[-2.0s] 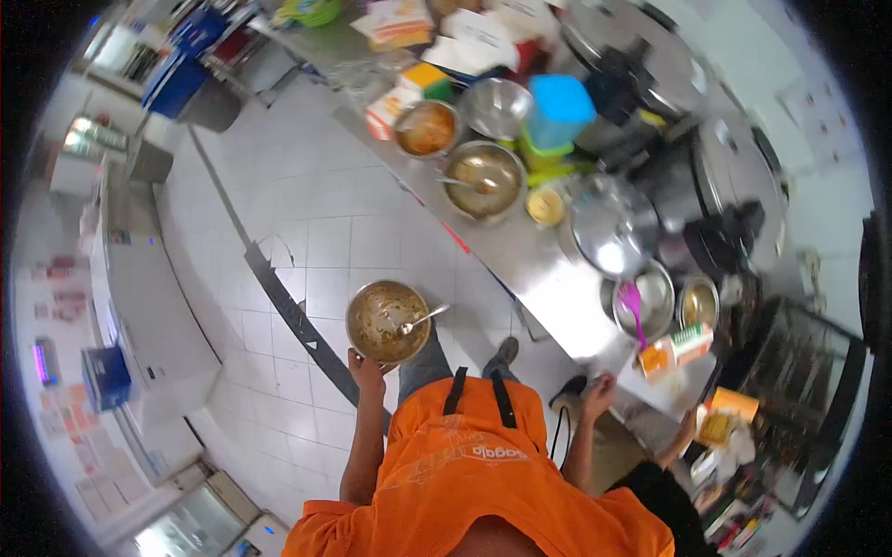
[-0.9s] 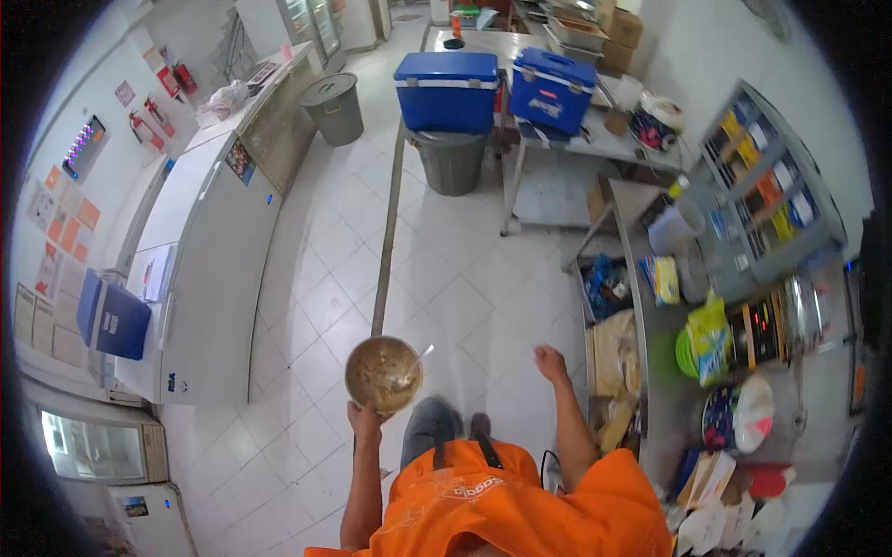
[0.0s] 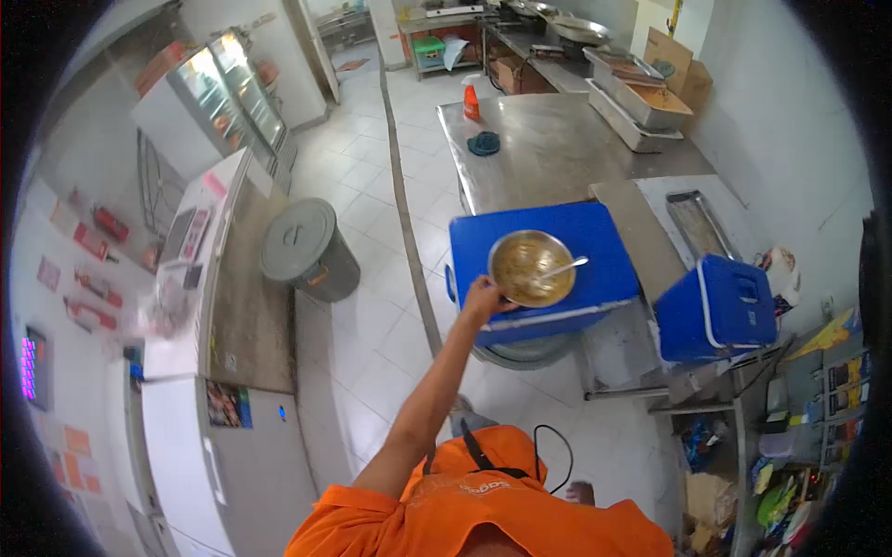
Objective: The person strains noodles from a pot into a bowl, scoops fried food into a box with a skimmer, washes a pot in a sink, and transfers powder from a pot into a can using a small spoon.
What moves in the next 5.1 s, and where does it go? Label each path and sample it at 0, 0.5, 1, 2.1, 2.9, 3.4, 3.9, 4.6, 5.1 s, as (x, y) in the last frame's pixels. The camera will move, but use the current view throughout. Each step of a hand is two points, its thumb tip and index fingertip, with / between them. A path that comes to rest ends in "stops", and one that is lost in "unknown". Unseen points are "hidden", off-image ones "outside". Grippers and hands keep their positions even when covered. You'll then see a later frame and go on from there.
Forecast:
sauce-stained steel bowl with metal spoon: (531, 269) (479, 177) hidden hidden hidden hidden hidden hidden hidden
left hand: (508, 291)/(498, 283) (383, 167)/(392, 168) (329, 108)/(331, 111) (321, 32)/(315, 34) (328, 47)/(327, 50) (343, 30)/(342, 32) (331, 36)/(330, 38) (315, 39)/(315, 40) (287, 41)/(287, 42)
right hand: (571, 481)/(569, 485) (467, 313)/(466, 320) (412, 171)/(410, 177) (387, 63)/(389, 65) (374, 41)/(375, 43) (357, 23)/(357, 23) (361, 29)/(362, 29) (309, 33)/(309, 34) (266, 44)/(264, 45)

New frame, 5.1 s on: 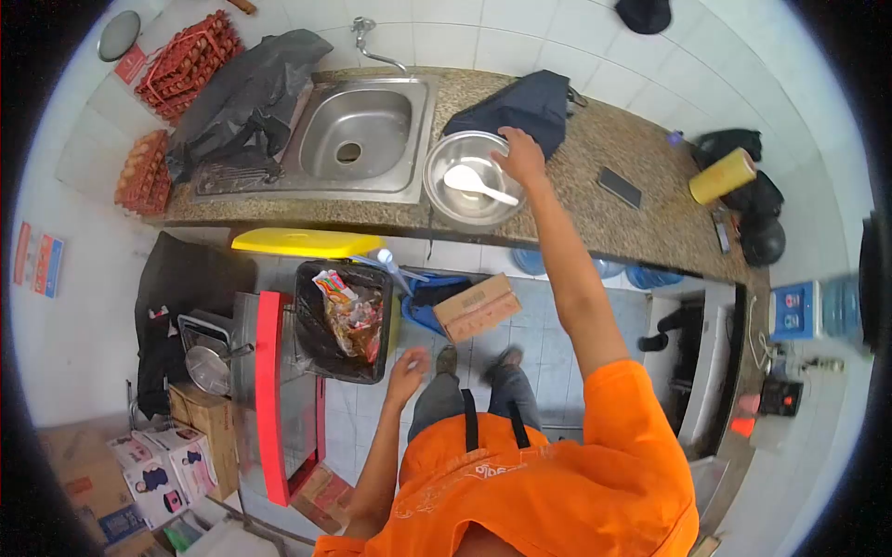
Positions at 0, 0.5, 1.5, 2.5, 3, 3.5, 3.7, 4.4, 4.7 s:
metal pot with dark brown interior: (474, 184) (473, 181) (396, 129) (408, 96) (409, 92) (407, 101) (403, 104) (410, 99) (409, 99)
steel bowl with white rice paddle: (475, 175) (479, 168) (586, 196) stops
dark navy cloth bag: (519, 111) (519, 111) (519, 111) (519, 111) (519, 111) (509, 124) (551, 100) (553, 116) (553, 116)
left hand: (425, 361)/(425, 352) (473, 200)/(462, 211) (403, 146)/(403, 149) (409, 103)/(415, 106) (415, 102)/(416, 103) (412, 113)/(415, 116) (407, 116)/(410, 121) (415, 109)/(413, 114) (413, 109)/(413, 113)
right hand: (495, 151)/(503, 135) (491, 131)/(484, 125) (612, 196)/(614, 197) (392, 17)/(390, 13) (535, 111)/(528, 101) (554, 109)/(554, 113) (594, 97)/(592, 98) (672, 213)/(668, 215) (676, 261)/(671, 262)

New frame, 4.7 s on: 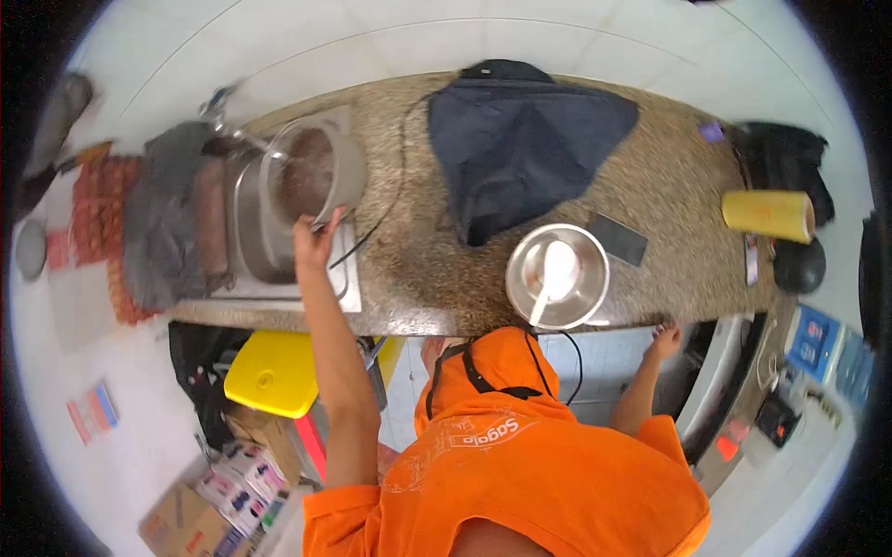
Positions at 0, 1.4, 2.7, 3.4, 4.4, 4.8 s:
metal pot with dark brown interior: (312, 174) (303, 177) (307, 212) (396, 428) (399, 555) outside
steel bowl with white rice paddle: (557, 276) (557, 276) (557, 276) (554, 271) (341, 497) (305, 527)
faucet with blue lever: (216, 107) (203, 117) (169, 160) hidden hidden hidden
left hand: (313, 216)/(320, 203) (314, 215)/(309, 209) (327, 237)/(316, 233) (418, 459)/(414, 452) outside/(412, 555) outside
right hand: (676, 323)/(671, 319) (215, 105)/(207, 93) (339, 131)/(335, 120) (581, 310)/(579, 298) (338, 499)/(340, 496) (301, 526)/(303, 524)

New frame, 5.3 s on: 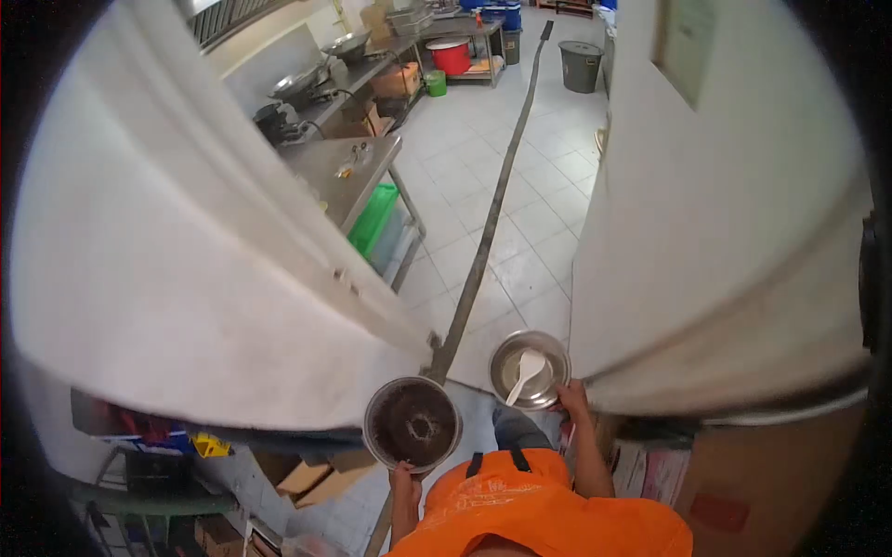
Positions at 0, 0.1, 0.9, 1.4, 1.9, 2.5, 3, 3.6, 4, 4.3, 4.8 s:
metal pot with dark brown interior: (413, 425) (416, 391) (440, 111) (423, 74) (410, 56) (393, 44) (375, 46) stops
steel bowl with white rice paddle: (530, 369) (526, 333) (549, 150) (492, 72) (464, 52) (433, 35) (408, 37) stops
left hand: (411, 465)/(403, 449) (410, 430)/(401, 416) (430, 120)/(431, 120) (419, 76)/(420, 79) (407, 57)/(406, 59) (394, 46)/(393, 46) (378, 45)/(375, 49) (402, 47)/(400, 47) (414, 54)/(412, 55) (410, 60)/(407, 61) (442, 91)/(444, 94)
right hand: (558, 381)/(556, 381) (555, 343)/(555, 342) (560, 159)/(561, 165) (500, 73)/(501, 76) (471, 53)/(471, 55) (440, 33)/(440, 35) (415, 34)/(416, 35) (418, 38)/(418, 40) (407, 53)/(408, 55) (402, 60)/(404, 62) (359, 108)/(360, 109)

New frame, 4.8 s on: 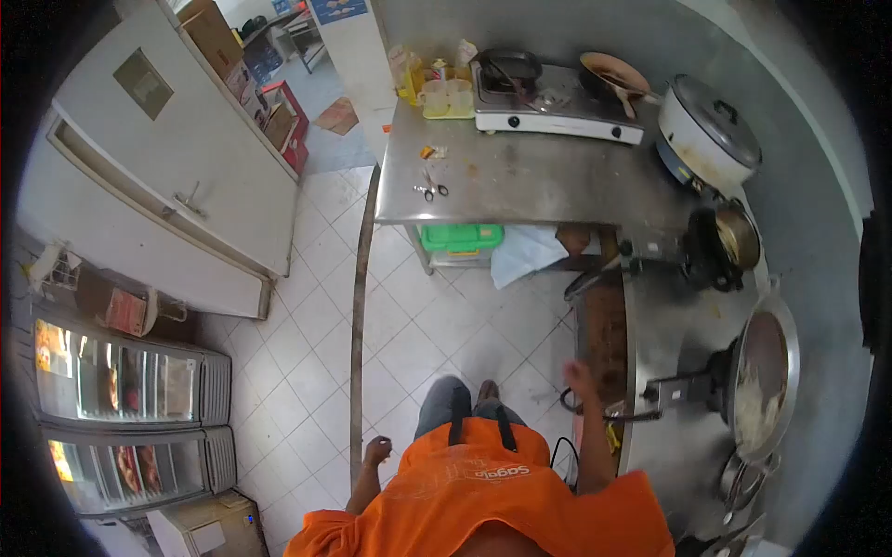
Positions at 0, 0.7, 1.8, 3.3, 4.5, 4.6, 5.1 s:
small red and yellow can: (440, 70) (430, 63) (503, 257) outside outside stops
round metal can lid: hidden (434, 59) (505, 268) outside outside stops
left hand: (390, 443)/(390, 440) (370, 204)/(373, 205) (489, 295)/(507, 269) outside outside stops
right hand: (563, 369)/(566, 373) (428, 63)/(439, 55) (481, 255)/(514, 246) outside outside outside outside

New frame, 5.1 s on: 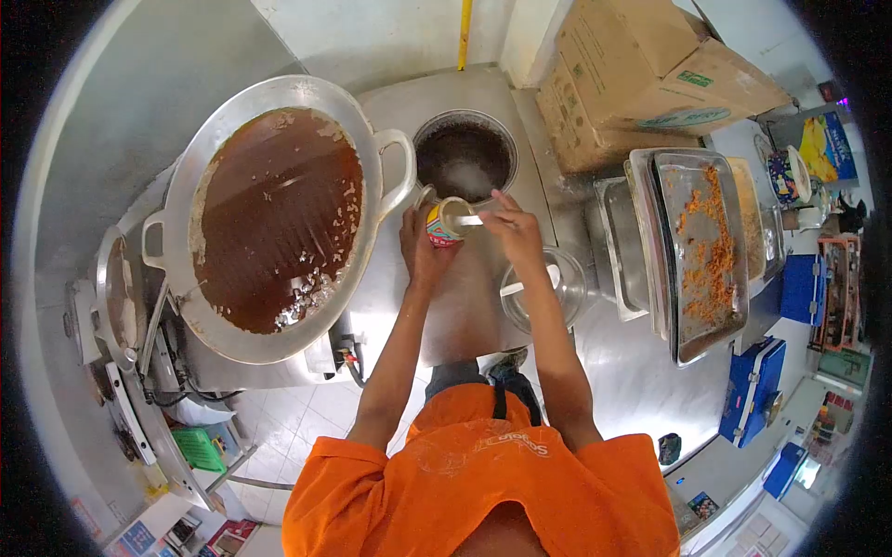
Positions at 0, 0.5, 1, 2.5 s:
small red and yellow can: (447, 223) (426, 238) (413, 338) (219, 535)
round metal can lid: (425, 199) (398, 218) (386, 322) (215, 529)
small white measuring spoon: (468, 220) (484, 167) (450, 296) (219, 535)
left hand: (461, 240)/(433, 207) (440, 250)/(405, 222) (432, 352)/(399, 329) (222, 533)/(214, 532)
right hand: (482, 218)/(483, 210) (510, 167)/(510, 160) (483, 294)/(475, 286) (212, 528)/(215, 527)

